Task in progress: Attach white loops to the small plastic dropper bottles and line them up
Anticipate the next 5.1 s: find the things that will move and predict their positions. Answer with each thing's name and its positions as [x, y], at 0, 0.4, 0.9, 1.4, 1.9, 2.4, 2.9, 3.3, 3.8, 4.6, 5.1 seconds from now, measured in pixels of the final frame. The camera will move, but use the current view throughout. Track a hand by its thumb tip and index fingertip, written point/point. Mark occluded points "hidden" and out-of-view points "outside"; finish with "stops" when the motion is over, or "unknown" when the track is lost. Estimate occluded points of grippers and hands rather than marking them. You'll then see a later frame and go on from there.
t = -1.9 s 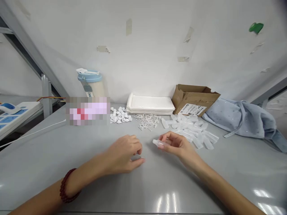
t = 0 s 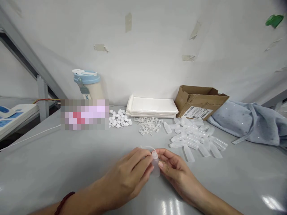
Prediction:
small translucent dropper bottle: [156, 165] [155, 163] [155, 168] [154, 167] [132, 155] [97, 141] stops
small translucent dropper bottle: hidden hidden hidden hidden hidden hidden hidden hidden [178, 145] [174, 149] [158, 164]
thin white plastic loop: [150, 148] [154, 143] [154, 144] [154, 144] [131, 138] [96, 129] [99, 130] [100, 128] [103, 130] stops
thin white plastic loop: hidden hidden hidden hidden hidden hidden hidden hidden hidden [146, 141] [153, 148]
left hand: [149, 167]/[157, 163] [153, 170]/[157, 157] [156, 176]/[160, 158] [155, 173]/[160, 156] [136, 167]/[141, 151] [97, 149]/[99, 135] [96, 150]/[102, 134] [95, 150]/[99, 134] [136, 133]/[142, 132] [144, 146]/[148, 148] [152, 160]/[161, 158]
right hand: [158, 161]/[152, 155] [159, 161]/[158, 155] [159, 164]/[157, 157] [155, 164]/[151, 155] [153, 169]/[147, 158] [160, 149]/[156, 148] [162, 146]/[158, 147] [167, 142]/[162, 145] [180, 137]/[178, 136] [171, 150]/[164, 146] [157, 168]/[156, 154]

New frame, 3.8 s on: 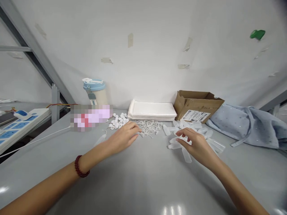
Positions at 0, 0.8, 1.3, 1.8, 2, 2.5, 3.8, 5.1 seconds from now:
small translucent dropper bottle: [175, 146] [171, 149] [156, 162] [159, 164] [159, 161] [158, 163] [120, 146] [103, 143]
thin white plastic loop: hidden [145, 141] [151, 148] [150, 145] [153, 143] [154, 142] [123, 133] [109, 132]
left hand: [136, 134]/[142, 134] [143, 145]/[147, 148] [150, 158]/[158, 156] [151, 162]/[164, 154] [151, 160]/[164, 155] [154, 173]/[159, 153] [118, 153]/[122, 140] [99, 149]/[109, 136]
right hand: [177, 138]/[175, 137] [168, 150]/[162, 147] [155, 165]/[154, 153] [154, 163]/[151, 152] [154, 161]/[153, 152] [150, 165]/[155, 155] [156, 161]/[150, 154] [152, 160]/[152, 165]

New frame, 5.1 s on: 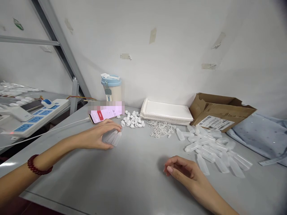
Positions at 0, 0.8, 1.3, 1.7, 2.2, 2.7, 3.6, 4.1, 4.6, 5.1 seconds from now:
small translucent dropper bottle: hidden hidden hidden [194, 149] [188, 147] [181, 159] [169, 168] [173, 162] [173, 169] [170, 169]
thin white plastic loop: hidden hidden hidden hidden [155, 141] [154, 138] [167, 155] [175, 144] [174, 146] [172, 148]
left hand: [112, 144]/[122, 133] [109, 145]/[120, 132] [142, 135]/[147, 129] [156, 138]/[156, 140] [150, 140]/[152, 144] [151, 139]/[150, 143] [163, 159]/[170, 163] [160, 166]/[175, 168] [168, 179]/[176, 156] [165, 176]/[175, 161]
right hand: [167, 166]/[166, 171] [167, 166]/[166, 171] [192, 144]/[190, 145] [195, 149]/[186, 145] [191, 150]/[181, 146] [179, 162]/[172, 153] [167, 170]/[163, 155] [173, 162]/[172, 156] [175, 166]/[167, 155] [172, 161]/[163, 157]

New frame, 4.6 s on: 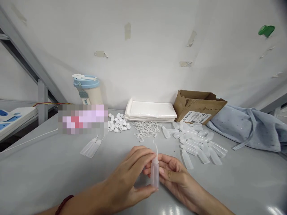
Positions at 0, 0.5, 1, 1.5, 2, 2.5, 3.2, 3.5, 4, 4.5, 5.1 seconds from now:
small translucent dropper bottle: [155, 174] [152, 173] [124, 152] [100, 149] stops
small translucent dropper bottle: hidden hidden hidden hidden hidden hidden [183, 158] [157, 174] [152, 176] [156, 176] [158, 173]
thin white plastic loop: [156, 148] [155, 150] [127, 135] [106, 136] hidden hidden [107, 138] stops
thin white plastic loop: hidden hidden hidden hidden hidden hidden hidden [151, 151] [147, 155] [151, 155] [153, 151]
left hand: [153, 183]/[158, 158] [149, 181]/[158, 163] [125, 160]/[130, 146] [99, 156]/[108, 144] [97, 159]/[107, 145] [113, 151]/[119, 141] [138, 151]/[142, 154] [145, 162]/[152, 165] [148, 169]/[154, 171] [148, 167]/[156, 170] [148, 175]/[160, 167]
right hand: [158, 170]/[149, 159] [155, 164]/[147, 160] [159, 155]/[153, 150] [160, 154]/[155, 150] [161, 152]/[157, 149] [170, 145]/[168, 145] [182, 159]/[182, 158] [154, 175]/[154, 166] [149, 179]/[151, 165] [153, 174]/[153, 161] [155, 172]/[159, 165]

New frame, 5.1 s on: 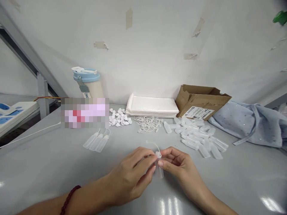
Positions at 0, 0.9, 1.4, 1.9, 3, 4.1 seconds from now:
small translucent dropper bottle: [160, 165] [144, 151] [109, 144] [107, 145] hidden [107, 145]
small translucent dropper bottle: [167, 127] [167, 127] [167, 127] [167, 127] [170, 134] [153, 160]
thin white plastic loop: [155, 145] [143, 134] [114, 131] [111, 133] hidden [113, 132]
thin white plastic loop: hidden hidden hidden hidden [140, 137] [144, 145]
left hand: [150, 167]/[162, 160] [144, 161]/[149, 145] [108, 152]/[115, 139] [104, 153]/[112, 139] [130, 139]/[133, 143] [151, 158]/[150, 158]
right hand: [157, 164]/[160, 158] [159, 168]/[155, 143] [166, 138]/[165, 126] [169, 134]/[167, 126] [173, 136]/[170, 136] [156, 165]/[150, 152]

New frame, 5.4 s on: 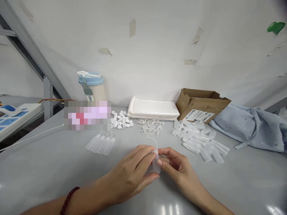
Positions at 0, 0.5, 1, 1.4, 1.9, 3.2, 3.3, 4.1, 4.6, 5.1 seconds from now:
small translucent dropper bottle: [156, 162] [153, 165] [118, 150] [115, 149] [113, 149] hidden hidden [114, 145] stops
small translucent dropper bottle: hidden hidden hidden hidden hidden [177, 131] [176, 132] [152, 149] [155, 152] [159, 153]
thin white plastic loop: [154, 141] [152, 142] [122, 135] [119, 136] [119, 136] hidden hidden [119, 132] stops
thin white plastic loop: hidden hidden hidden hidden hidden [145, 117] [146, 116] [149, 143] [151, 138] [158, 135]
left hand: [156, 174]/[160, 157] [152, 173]/[157, 160] [117, 158]/[121, 145] [112, 157]/[119, 142] [112, 159]/[119, 142] [146, 111]/[147, 112] [148, 109]/[148, 109] [148, 141]/[150, 145] [150, 149]/[157, 148] [152, 155]/[161, 147]
right hand: [157, 160]/[153, 153] [156, 160]/[151, 156] [160, 154]/[156, 151] [162, 149]/[158, 145] [167, 145]/[163, 142] [181, 138]/[168, 136] [179, 137]/[167, 137] [156, 151]/[158, 149] [155, 152]/[151, 142] [158, 150]/[156, 148]

